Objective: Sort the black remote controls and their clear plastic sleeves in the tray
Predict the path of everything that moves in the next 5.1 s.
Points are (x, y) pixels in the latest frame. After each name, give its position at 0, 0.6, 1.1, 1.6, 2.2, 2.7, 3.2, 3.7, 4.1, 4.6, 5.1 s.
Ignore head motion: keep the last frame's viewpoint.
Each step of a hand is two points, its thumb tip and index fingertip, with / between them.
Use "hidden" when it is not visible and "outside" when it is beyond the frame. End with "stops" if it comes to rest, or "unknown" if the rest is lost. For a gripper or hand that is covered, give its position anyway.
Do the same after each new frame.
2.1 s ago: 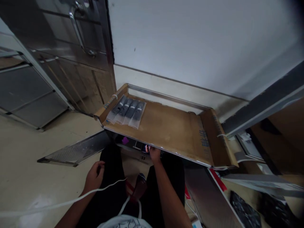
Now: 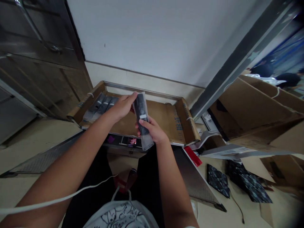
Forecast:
black remote control: (142, 115) (151, 113) (155, 112) (173, 113) (174, 112) (174, 115) stops
clear plastic sleeve: (143, 121) (150, 104) (127, 81) (136, 120) (137, 121) (136, 120) (136, 120) (136, 121) (135, 114) (138, 108) (138, 109)
left hand: (136, 91)/(139, 104) (148, 85)/(147, 96) (103, 67)/(117, 70) (121, 107)/(123, 112) (123, 107)/(125, 112) (123, 107)/(125, 109) (129, 108)/(130, 103) (130, 110)/(130, 105) (128, 111)/(128, 107) (127, 111)/(127, 107) (119, 110)/(114, 102)
right hand: (139, 121)/(139, 120) (147, 120)/(148, 118) (154, 116)/(159, 112) (173, 116)/(174, 114) (173, 116)/(170, 114) (146, 117)/(146, 117) (145, 124)/(145, 121) (142, 129)/(141, 122) (139, 127)/(140, 119) (137, 115)/(144, 110) (150, 116)/(151, 115)

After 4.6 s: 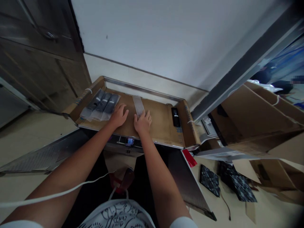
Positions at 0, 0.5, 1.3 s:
black remote control: (111, 104) (114, 103) (116, 158)
clear plastic sleeve: (110, 108) (112, 106) (117, 162)
left hand: (128, 111)/(128, 106) (118, 109)/(113, 100) (116, 160)/(116, 156)
right hand: (137, 115)/(144, 110) (151, 117)/(151, 116) (111, 151)/(113, 150)

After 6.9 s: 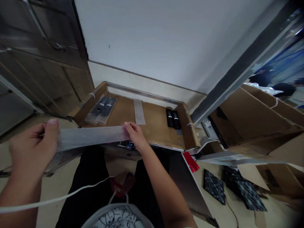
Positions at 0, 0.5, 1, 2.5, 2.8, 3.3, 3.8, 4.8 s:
clear plastic sleeve: (93, 136) (103, 135) (143, 114) stops
black remote control: (108, 107) (108, 107) (108, 107) (108, 107) (108, 107) (108, 107) (108, 107) (122, 120)
clear plastic sleeve: (106, 111) (106, 111) (106, 111) (106, 111) (106, 111) (106, 111) (106, 111) (118, 124)
right hand: (124, 122)/(124, 129) (132, 120)/(136, 130) (156, 118)/(155, 125) (156, 124)/(160, 127) (157, 126)/(159, 125) (156, 125)/(157, 122) (155, 125)/(156, 121) (157, 122)/(156, 126)

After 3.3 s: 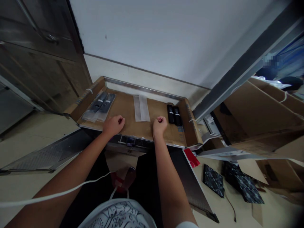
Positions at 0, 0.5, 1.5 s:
black remote control: (107, 103) (107, 103) (121, 117)
clear plastic sleeve: (105, 108) (105, 108) (117, 121)
left hand: (124, 119)/(122, 122) (124, 120)/(122, 123) (121, 123)/(116, 120)

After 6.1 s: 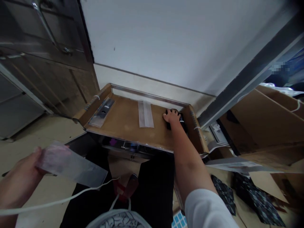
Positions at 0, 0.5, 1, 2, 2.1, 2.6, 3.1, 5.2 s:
clear plastic sleeve: hidden hidden (81, 162) (105, 152) (117, 146) (145, 116) (145, 115) (144, 114)
right hand: (165, 114)/(168, 110) (166, 114)/(168, 111) (127, 145)/(126, 135) (132, 154)/(132, 160) (140, 147)/(138, 152) (153, 122)/(153, 122) (152, 120)/(154, 117) (83, 214)/(97, 168)

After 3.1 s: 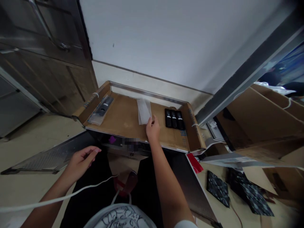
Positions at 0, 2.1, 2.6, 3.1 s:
right hand: (151, 118)/(153, 115) (85, 208)/(98, 164) (86, 206)/(100, 163) (106, 184)/(115, 179)

